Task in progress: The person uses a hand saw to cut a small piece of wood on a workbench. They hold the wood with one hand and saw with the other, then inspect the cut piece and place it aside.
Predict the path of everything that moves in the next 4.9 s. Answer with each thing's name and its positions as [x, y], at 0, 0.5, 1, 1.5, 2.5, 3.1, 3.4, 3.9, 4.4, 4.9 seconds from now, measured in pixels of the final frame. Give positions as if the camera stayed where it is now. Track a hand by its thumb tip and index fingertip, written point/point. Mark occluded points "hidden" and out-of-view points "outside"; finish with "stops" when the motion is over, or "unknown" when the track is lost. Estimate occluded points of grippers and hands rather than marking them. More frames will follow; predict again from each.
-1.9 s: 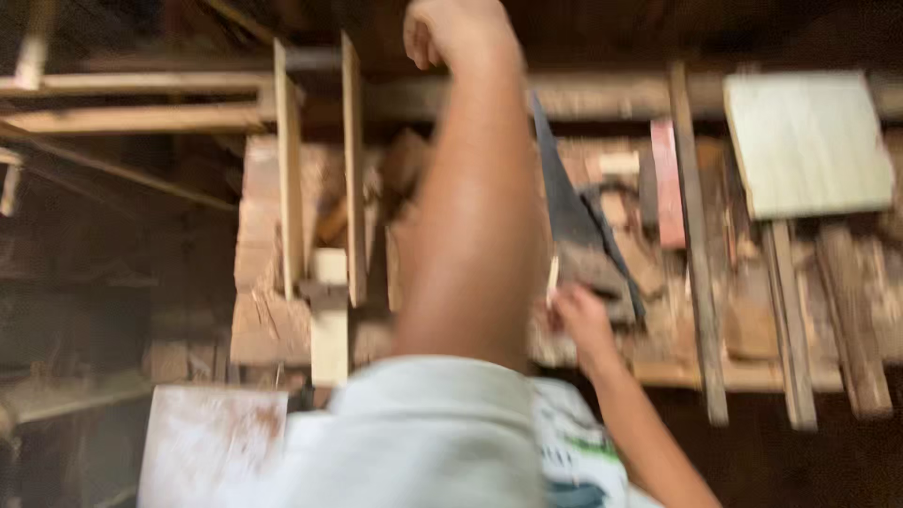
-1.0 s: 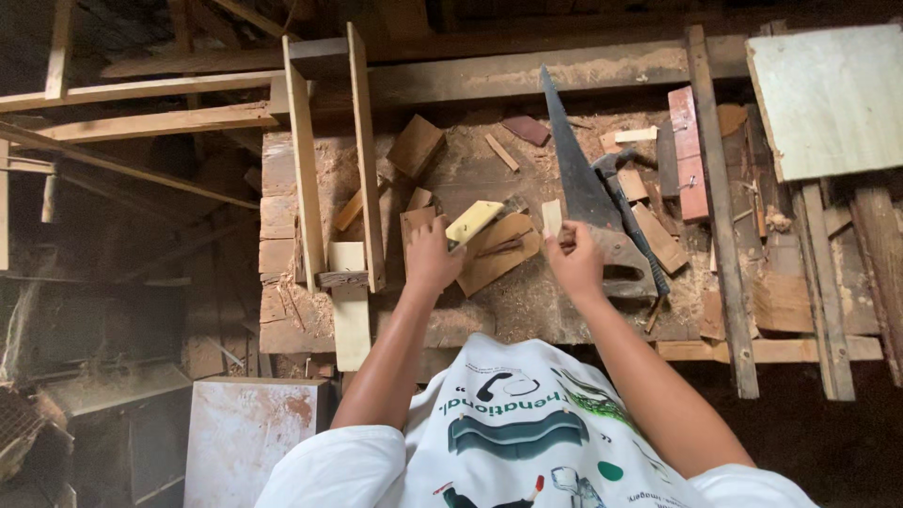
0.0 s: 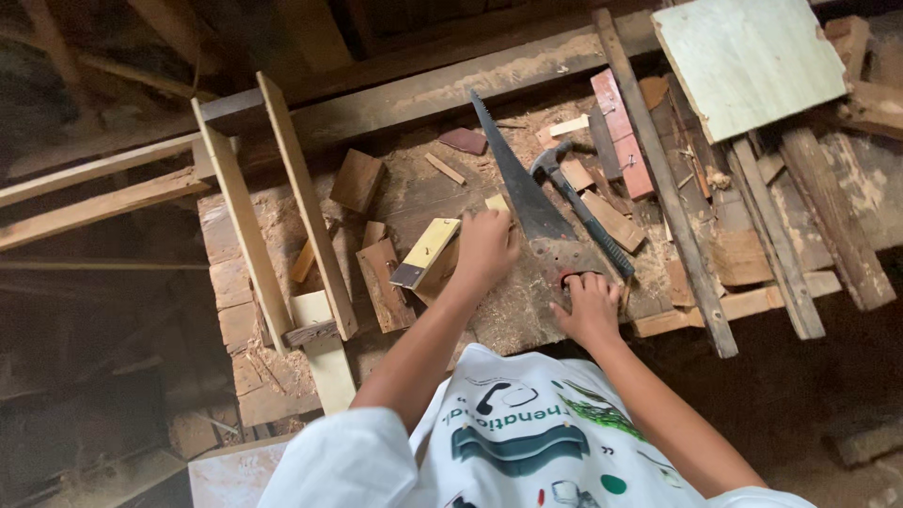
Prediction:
hand saw: [536, 212] [541, 239] [578, 188] [568, 202] [532, 266] [535, 262] [589, 257] [539, 235] [524, 240] [524, 240]
small pale yellow wood piece: [497, 205] [497, 217] [497, 227] [497, 237] [524, 288] [530, 287] [537, 289] [529, 303] [518, 316] [536, 306]
left hand: [515, 230]/[512, 222] [502, 225]/[491, 195] [504, 246]/[526, 211] [518, 249]/[519, 227] [516, 312]/[510, 281] [514, 317]/[523, 281] [520, 317]/[529, 286] [526, 319]/[520, 289] [511, 313]/[503, 288] [410, 288]/[399, 258]
right hand: [555, 308]/[570, 280] [575, 308]/[578, 305] [605, 283]/[603, 290] [596, 291]/[592, 298] [563, 334]/[569, 345] [571, 345]/[575, 357] [608, 353]/[607, 362] [576, 304]/[587, 292] [521, 330]/[520, 307] [538, 310]/[538, 307]

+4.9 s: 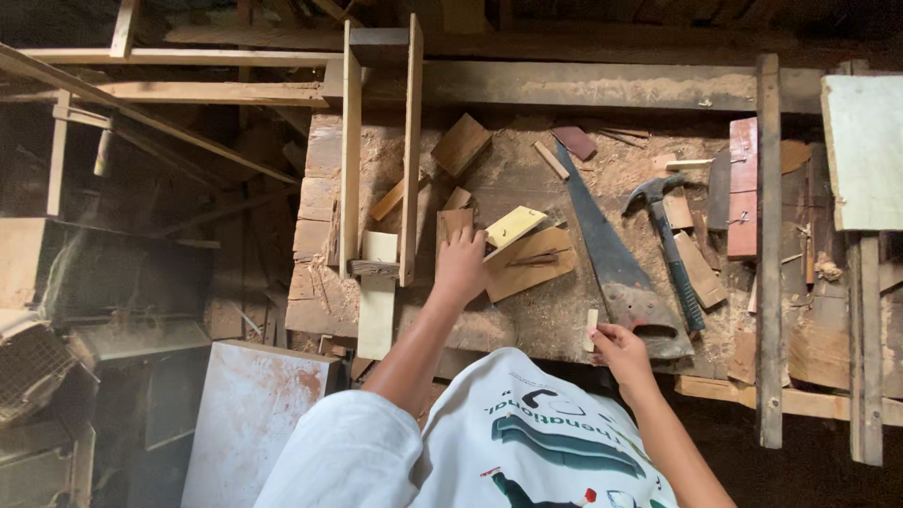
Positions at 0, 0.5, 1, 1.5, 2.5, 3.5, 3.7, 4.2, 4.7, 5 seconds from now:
small pale yellow wood piece: [591, 329] [586, 317] [596, 329] [595, 332] [602, 338] [570, 304] stops
pale wooden float with dark handle: [511, 229] [487, 216] [512, 208] stops
reddish-brown wooden float: [453, 233] [453, 233] [454, 235] [451, 265] hidden [448, 288] stops
small brown wood block: [457, 199] [457, 199] [457, 199] [457, 199] [474, 200] [574, 321] [578, 326] [567, 321] [547, 305] [540, 299]
left hand: [482, 264]/[483, 231] [472, 222]/[453, 198] [475, 247]/[427, 215] [467, 284]/[423, 234] [483, 221]/[463, 195] [568, 341]/[565, 309] [574, 343]/[578, 316] [560, 321]/[553, 319] [540, 300]/[546, 310] [536, 297]/[542, 305]
right hand: [593, 334]/[592, 330] [591, 320]/[588, 318] [602, 332]/[597, 330] [598, 336]/[594, 331] [599, 351]/[612, 339] [594, 344]/[597, 340] [586, 335]/[584, 340] [587, 329]/[587, 334] [597, 300]/[591, 305] [582, 274]/[582, 274]

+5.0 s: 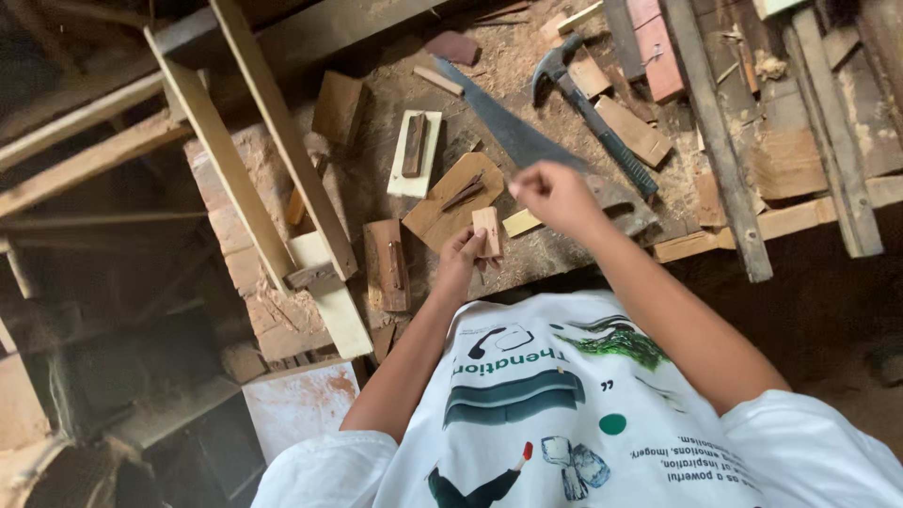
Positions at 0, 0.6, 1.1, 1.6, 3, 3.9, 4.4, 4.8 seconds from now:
claw hammer: [591, 116] [591, 116] [591, 116] [591, 116] [601, 109] [703, 136] [765, 105] [717, 163]
small brown wood block: [487, 231] [501, 226] [509, 231] [508, 234] [518, 218] [479, 235] stops
left hand: [484, 230]/[495, 234] [520, 242]/[509, 226] [514, 246]/[513, 214] [511, 250]/[510, 219] [520, 231]/[495, 198] [559, 220]/[547, 201] [557, 213]/[544, 195] [534, 222]/[524, 204]
right hand: [512, 191]/[516, 189] [524, 245]/[532, 235] [558, 244]/[560, 238] [560, 248]/[563, 245] [622, 168]/[640, 145] [665, 189]/[665, 202] [715, 150]/[709, 151] [691, 153]/[686, 174]

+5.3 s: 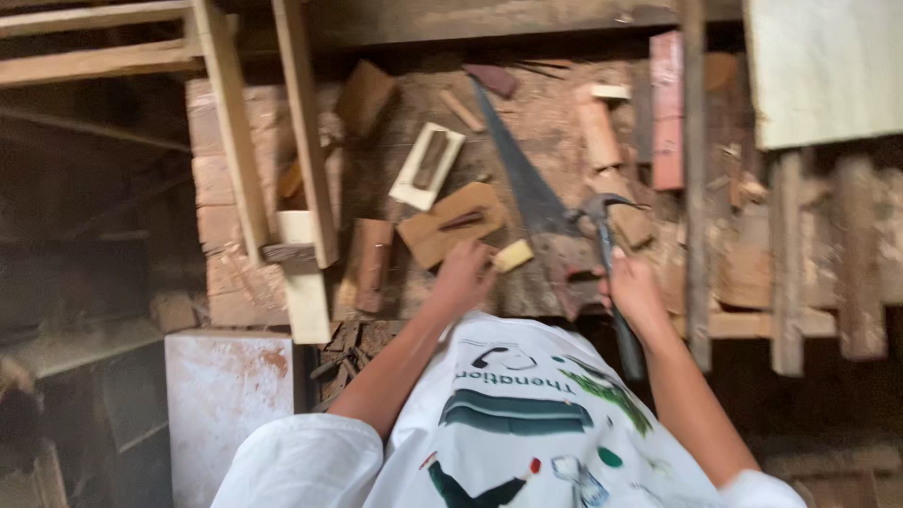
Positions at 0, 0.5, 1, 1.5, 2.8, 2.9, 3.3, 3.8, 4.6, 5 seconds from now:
hand saw: [535, 198] [535, 198] [535, 198] [535, 198] [605, 324] [626, 349] [625, 354] [585, 318] [613, 286] [608, 269]
claw hammer: [614, 275] [554, 282] [568, 314] [576, 182] [616, 202] stops
pale wooden float with dark handle: [426, 165] [426, 165] [426, 165] [426, 165] [459, 208] [520, 268] [547, 289] [555, 278] [565, 275] [548, 267]
left hand: [497, 270]/[493, 253] [486, 277]/[490, 259] [487, 289]/[491, 268] [503, 282]/[516, 249] [446, 251]/[408, 198] [489, 307]/[475, 286] [557, 318]/[519, 282] [558, 253]/[551, 224] [563, 275]/[585, 228] [576, 246]/[562, 210]
right hand: [618, 249]/[603, 274] [554, 252]/[549, 276] [551, 276]/[566, 300] [571, 186]/[584, 168] [609, 428]/[607, 401] [619, 443]/[614, 416] [625, 433]/[621, 402] [582, 387]/[583, 360] [615, 380]/[619, 350] [606, 359]/[612, 329]

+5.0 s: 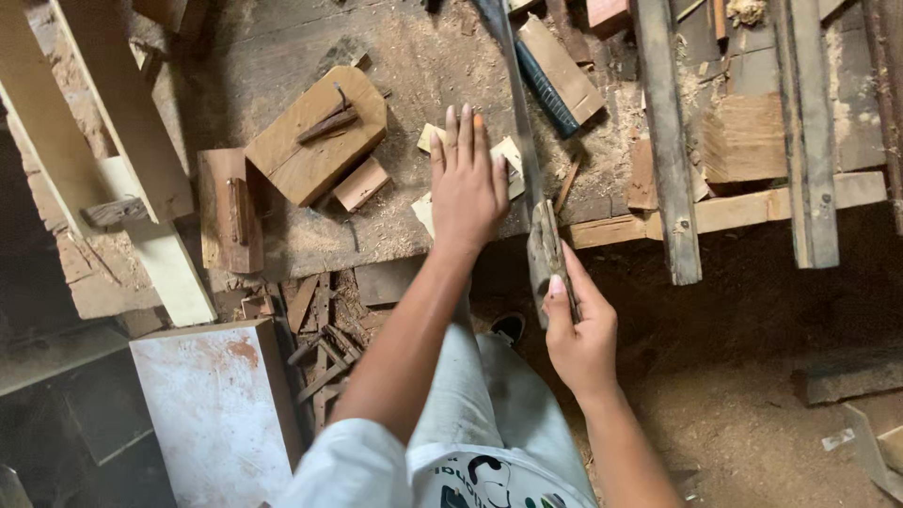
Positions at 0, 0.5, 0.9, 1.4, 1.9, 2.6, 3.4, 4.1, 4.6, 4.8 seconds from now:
hand saw: [531, 162] [530, 153] [539, 154] [497, 167] [492, 186] [537, 223] [486, 162] [538, 221] [495, 121] [484, 129]
pale wooden float with dark handle: [473, 186] [479, 188] [487, 180] [464, 190] [460, 193] [462, 193] [459, 197] stops
left hand: [501, 152]/[475, 109] [495, 150]/[456, 117] [457, 142]/[422, 99] [477, 149]/[451, 113] [472, 148]/[442, 113] [479, 158]/[452, 118] [477, 152]/[448, 116] stops
right hand: [553, 282]/[557, 243] [540, 269]/[551, 231] [552, 266]/[558, 226] [523, 251]/[526, 208] [529, 288]/[531, 248] [557, 361]/[567, 318] [514, 265]/[520, 226] [569, 360]/[577, 316] [523, 226]/[529, 189] [519, 228]/[523, 194]

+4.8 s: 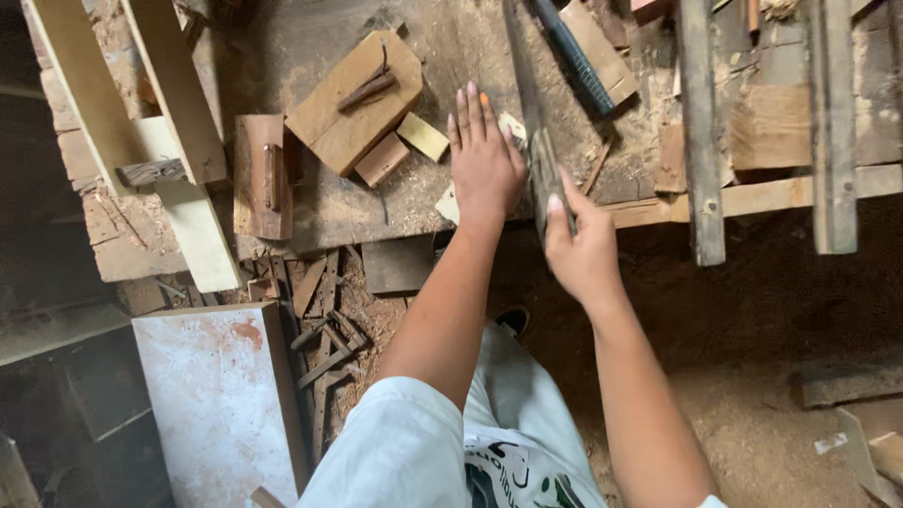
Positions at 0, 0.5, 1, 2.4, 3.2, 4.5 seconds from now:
hand saw: [531, 99] [566, 286] [564, 90] [577, 265] [537, 119] [566, 250]
right hand: [553, 203]/[559, 171] [597, 415]/[600, 379] [582, 217]/[585, 178] [594, 394]/[605, 356] [561, 228]/[571, 182] [584, 378]/[603, 334]

